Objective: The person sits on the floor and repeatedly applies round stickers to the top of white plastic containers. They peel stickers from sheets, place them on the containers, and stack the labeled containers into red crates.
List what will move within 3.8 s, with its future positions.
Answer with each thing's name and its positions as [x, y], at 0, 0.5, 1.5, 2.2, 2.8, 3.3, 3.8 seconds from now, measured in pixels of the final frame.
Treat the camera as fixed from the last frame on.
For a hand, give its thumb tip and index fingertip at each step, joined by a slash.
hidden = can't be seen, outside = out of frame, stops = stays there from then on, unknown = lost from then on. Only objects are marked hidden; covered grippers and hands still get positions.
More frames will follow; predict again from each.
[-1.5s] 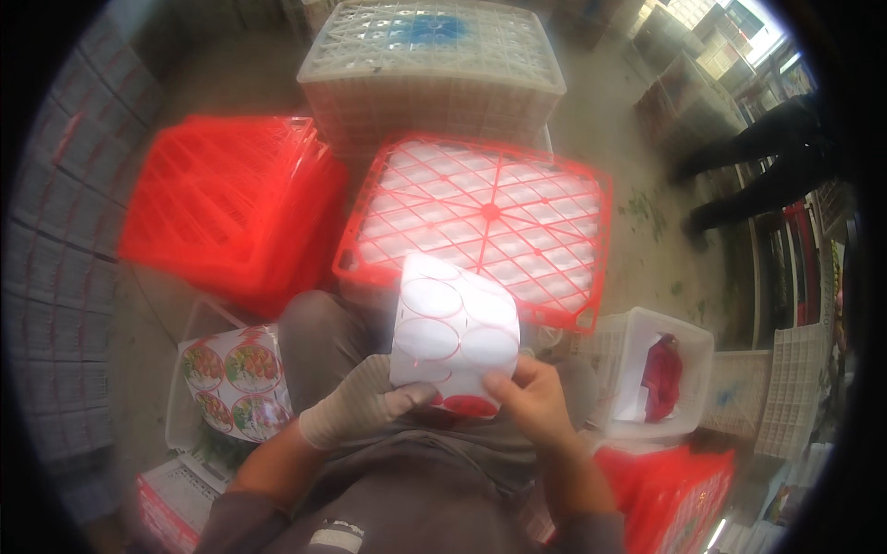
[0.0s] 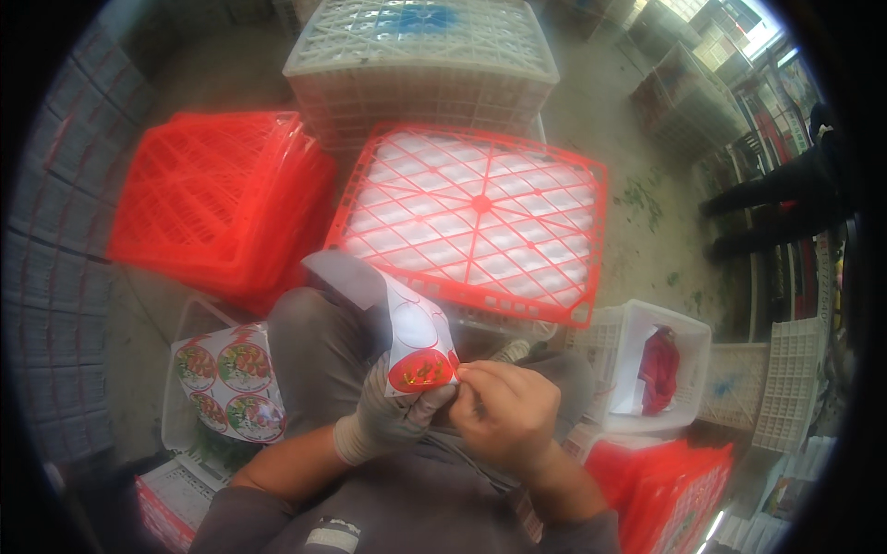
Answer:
small white sticker sheet: [402, 319] [394, 296] [383, 305] [418, 288] [424, 297] [307, 325] [294, 310]
small red oval sticker: hidden hidden [607, 253] [567, 227] stops
small red oval sticker: [420, 370] [428, 370] [364, 345] [410, 329] [418, 317] [399, 344] [403, 352]
left hand: [453, 389]/[453, 373] [457, 388]/[458, 377] [395, 356]/[394, 343] [421, 354]/[431, 346] [383, 332]/[394, 332] [401, 364]/[395, 361] [404, 367]/[395, 362]
right hand: [465, 381]/[467, 370] [468, 376]/[464, 370] [612, 252]/[606, 263] [481, 306]/[470, 300] [483, 308]/[477, 294] [413, 369]/[408, 351] [417, 361]/[417, 354]

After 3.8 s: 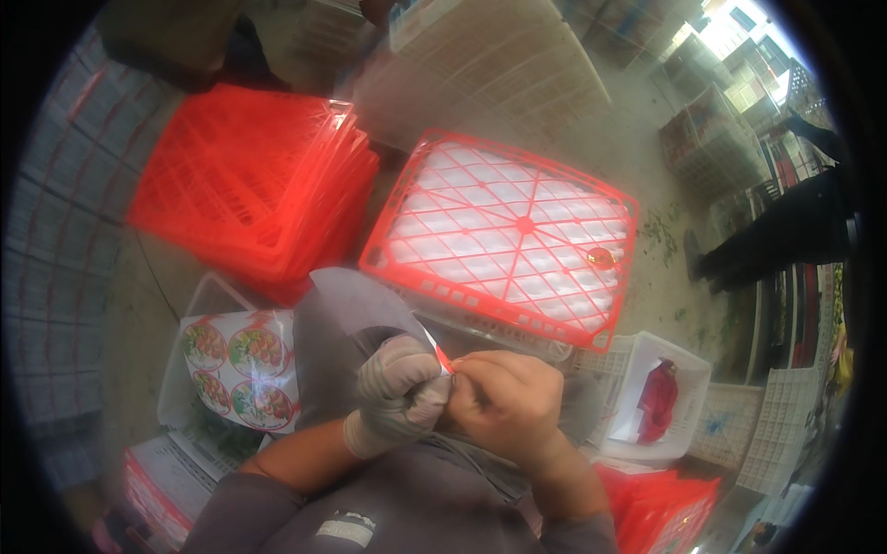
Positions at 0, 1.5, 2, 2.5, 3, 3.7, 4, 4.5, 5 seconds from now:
small white sticker sheet: [381, 316] [370, 368] [682, 384] [632, 408] [651, 402] stops
small red oval sticker: [443, 360] [442, 198] stops
large white sticker sheet: hidden hidden hidden [593, 460] [540, 455] [610, 440] [638, 438] [711, 462] [747, 371]
large round fruit sticker: hidden hidden hidden hidden hidden [554, 395] [553, 385] [616, 429] [663, 370]
large round fruit sticker: hidden hidden hidden hidden hidden [596, 417] [604, 412] [637, 471] [571, 399]
left hand: [444, 376]/[439, 370] [351, 414]/[357, 400] [482, 444]/[503, 422] [493, 431]/[507, 415] [519, 441]/[523, 430] [527, 429]/[529, 424] [542, 423]/[540, 418] [581, 406]/[598, 392] [575, 485]/[586, 425]
right hand: [462, 371]/[465, 364] [432, 295]/[424, 295] [673, 413]/[684, 410] [623, 416]/[626, 410] [519, 468]/[521, 468] [564, 458]/[582, 445] [607, 434]/[607, 418] [653, 450]/[667, 430] [643, 413]/[649, 399]

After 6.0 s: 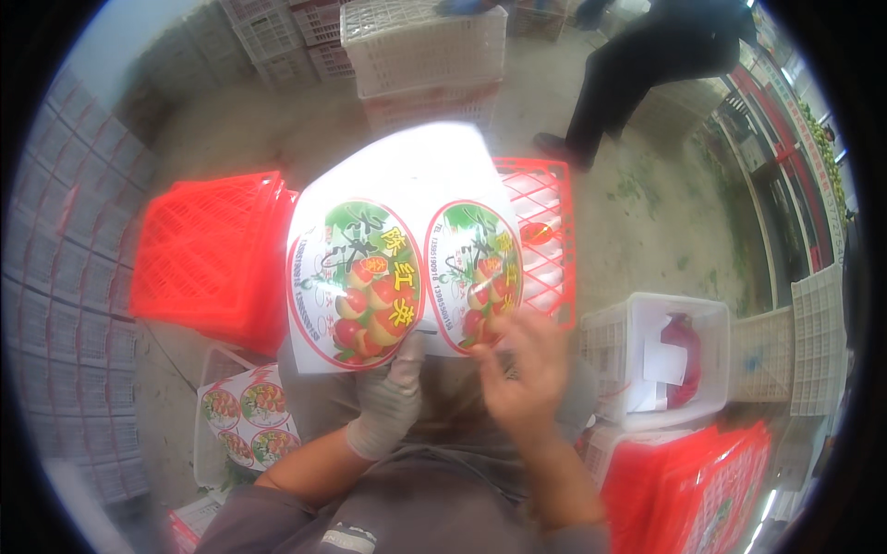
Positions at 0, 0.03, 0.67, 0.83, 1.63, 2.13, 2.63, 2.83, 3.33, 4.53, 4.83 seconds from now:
large white sticker sheet: [405, 249] [399, 258] [360, 277] [360, 277] [287, 288] [211, 308] [235, 305] [285, 318] [556, 411] [494, 420] [506, 425]
large round fruit sticker: [474, 277] [470, 274] [440, 259] [445, 258] [469, 194] [447, 223] [448, 232] [440, 230] [447, 223] stops
large round fruit sticker: [358, 284] [354, 291] [367, 301] [372, 301] [214, 335] [150, 341] [168, 328] [205, 327] [560, 482] [504, 479] [515, 482]
left hand: [416, 345]/[416, 326] [416, 344]/[413, 325] [442, 341]/[440, 325] [443, 342]/[425, 315] [231, 363]/[208, 332] [178, 366]/[154, 338] [194, 358]/[171, 328] [235, 371]/[218, 336] [453, 424]/[456, 402] [447, 387]/[447, 384] [478, 429]/[483, 395]
right hand: [486, 340]/[506, 313] [471, 347]/[486, 316] [471, 345]/[467, 331] [478, 343]/[474, 328] [533, 165]/[534, 178] [490, 248]/[482, 241] [418, 249]/[427, 214] [434, 240]/[423, 237] [616, 436]/[618, 417] [497, 440]/[549, 413] [496, 446]/[551, 420]

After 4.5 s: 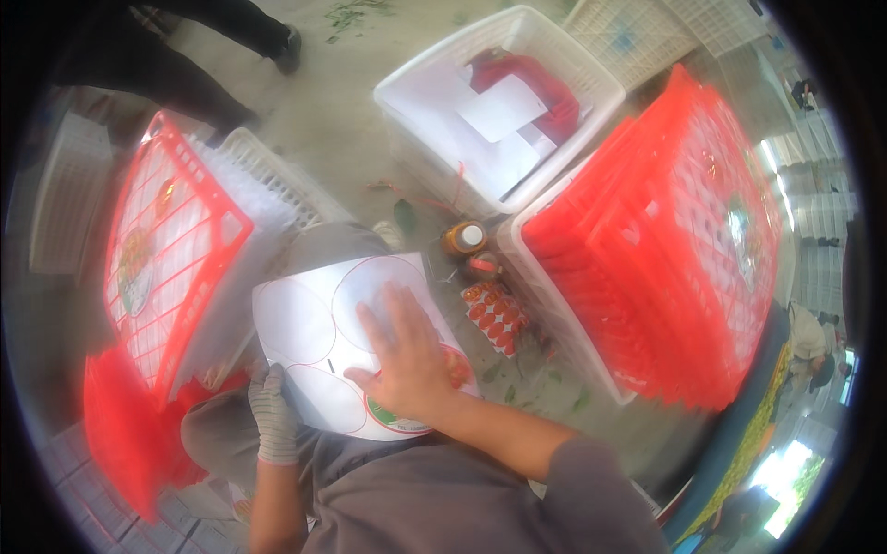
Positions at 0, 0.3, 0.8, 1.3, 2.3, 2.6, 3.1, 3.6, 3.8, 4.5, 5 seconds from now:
red plastic lattice lid: [155, 249] [155, 249] [155, 249] [155, 249] [104, 248] [98, 234] [85, 257] hidden [778, 115] [720, 276] hidden
small red oval sticker: [165, 197] [165, 197] [165, 197] [165, 197] [152, 125] [157, 100] [139, 110] hidden hidden hidden hidden
small red oval sticker: [122, 335] [122, 335] [122, 335] [122, 335] [82, 361] [75, 351] [68, 364] hidden hidden hidden hidden
large white sticker sheet: [353, 343] [357, 344] [375, 323] [376, 322] [380, 335] [380, 335] [380, 335] [380, 335] [380, 335] [380, 335] [365, 352]
large round fruit sticker: [134, 270] [134, 270] [134, 270] [134, 270] [87, 268] [79, 255] [59, 291] hidden [810, 119] hidden hidden
large round fruit sticker: [416, 391] [417, 392] [422, 391] [414, 402] [419, 400] [419, 400] [419, 400] [419, 400] [419, 400] [419, 400] [390, 422]
white foam padding sheet: [166, 263] [166, 263] [166, 263] [166, 263] [126, 256] [122, 240] [109, 257] hidden [784, 110] hidden hidden
left hand: [279, 364]/[286, 356] [317, 383]/[275, 357] [399, 365]/[335, 321] [395, 396]/[327, 351] [139, 405]/[124, 400] [137, 397]/[118, 393] [133, 422]/[115, 408] [204, 339]/[173, 318] [177, 330]/[157, 303] [229, 402]/[172, 396] [245, 498]/[220, 506]
right hand: [349, 374]/[359, 303] [357, 377]/[376, 303] [406, 345]/[426, 283] [388, 265]/[398, 202] [276, 159]/[272, 130] [275, 143]/[276, 116] [250, 180]/[248, 123] unknown

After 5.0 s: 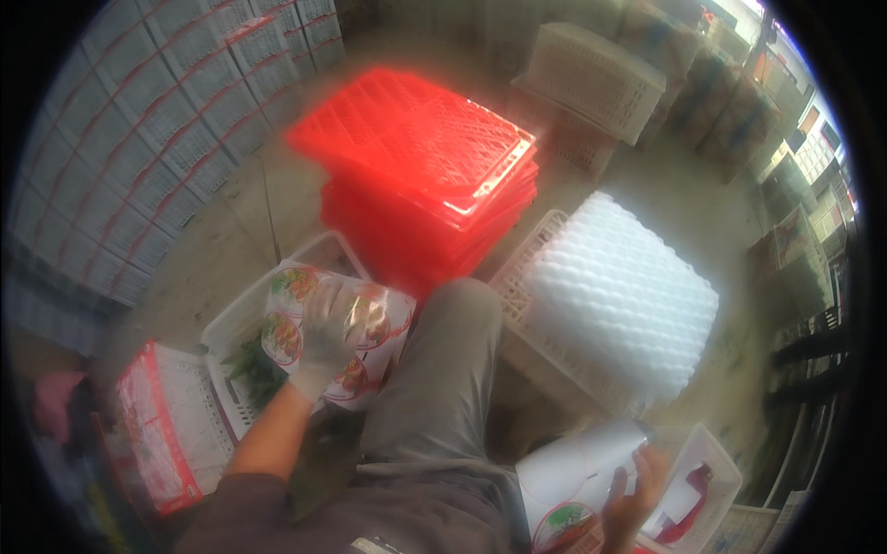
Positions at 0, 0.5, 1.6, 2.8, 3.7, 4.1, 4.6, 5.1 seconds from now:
large white sticker sheet: [575, 485] [583, 487] [579, 481] [572, 487] [658, 527] [650, 466] [645, 340] [628, 313]
large round fruit sticker: [565, 530] [568, 534] [560, 531] [553, 533] [620, 538] [632, 516] [687, 421] [682, 404]
red plastic lattice lid: [409, 138] [418, 137] [656, 276] [634, 291] [705, 347] stops
left hand: [359, 325]/[348, 287] [368, 197]/[387, 167] [662, 408]/[672, 386] [625, 387]/[648, 360] [543, 530]/[555, 503] [634, 475]/[638, 471] [662, 453]/[675, 447] [661, 434]/[664, 431]
right hand: [623, 474]/[635, 457] [626, 487]/[635, 474] [611, 494]/[618, 487] [613, 506]/[620, 499] outside/[685, 546] [695, 527]/[707, 512] [665, 469]/[685, 461] [664, 453]/[672, 451]

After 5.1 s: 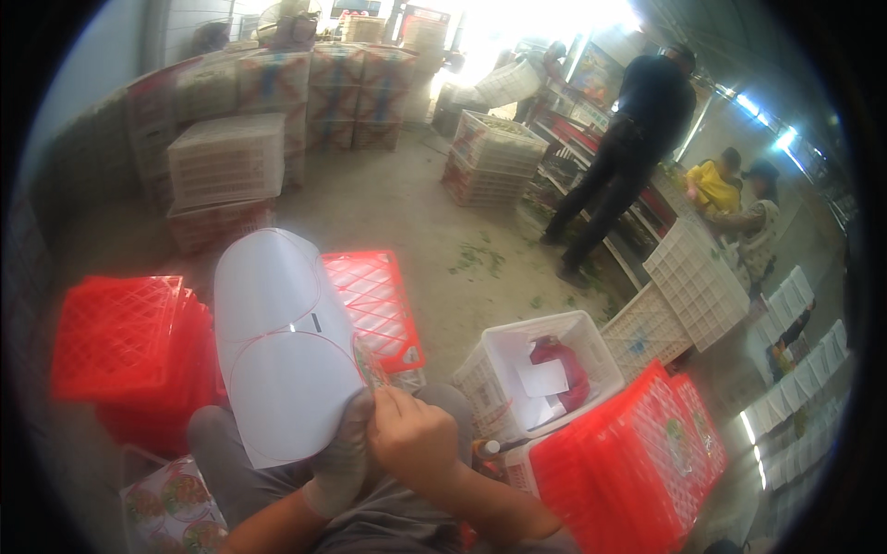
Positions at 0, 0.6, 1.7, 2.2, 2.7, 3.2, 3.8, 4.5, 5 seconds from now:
large white sticker sheet: [284, 343] [271, 324] [295, 363] [303, 364] [286, 361] [236, 381] [175, 454] [226, 431] [553, 288]
large round fruit sticker: [367, 363] [357, 363] [360, 357] [374, 372] [350, 355] [376, 360] [317, 275] [301, 305] [313, 305]
left hand: [363, 398]/[369, 393] [341, 388]/[340, 384] [359, 400]/[366, 391] [376, 403]/[384, 413] [346, 398]/[357, 406] [265, 463]/[282, 447] [163, 511]/[150, 485] [217, 507]/[218, 477] [334, 477]/[338, 464]
right hand: [378, 407]/[383, 399] [372, 406]/[371, 389] [378, 408]/[375, 391] [387, 412]/[386, 406] [371, 407]/[369, 392] [419, 333]/[402, 334] [305, 297]/[308, 297] [275, 318]/[295, 296] [592, 313]/[600, 315]

